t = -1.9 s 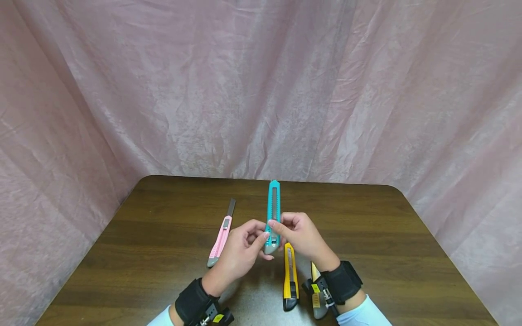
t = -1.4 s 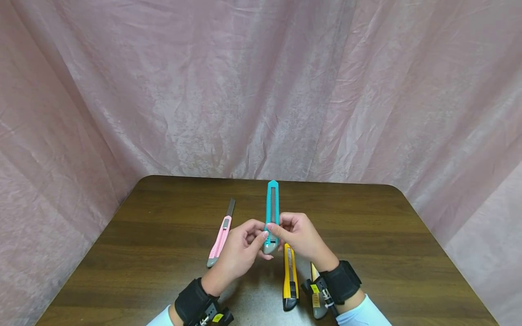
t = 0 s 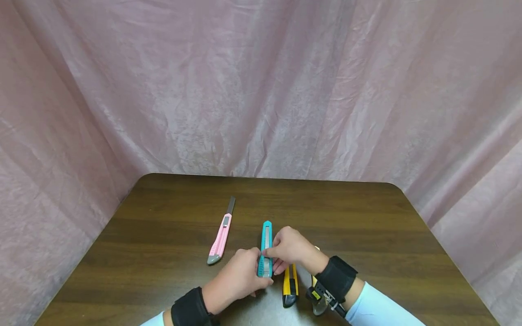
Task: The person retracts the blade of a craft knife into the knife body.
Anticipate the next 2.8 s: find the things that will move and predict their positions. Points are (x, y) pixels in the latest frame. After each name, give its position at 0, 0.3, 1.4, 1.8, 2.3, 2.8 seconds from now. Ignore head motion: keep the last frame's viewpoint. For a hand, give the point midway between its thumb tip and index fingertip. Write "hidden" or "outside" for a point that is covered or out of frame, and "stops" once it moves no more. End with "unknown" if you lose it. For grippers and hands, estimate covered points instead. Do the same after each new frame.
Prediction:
teal craft knife: (266, 248) (266, 259) (266, 267) stops
pink craft knife: (223, 234) (223, 234) (223, 234) (223, 234) (225, 231) (249, 225)
left hand: (267, 270) (267, 286) (265, 285) (249, 266) (219, 246) (244, 241)
right hand: (265, 254) (264, 267) (265, 268) (269, 257) (278, 246) (279, 230)

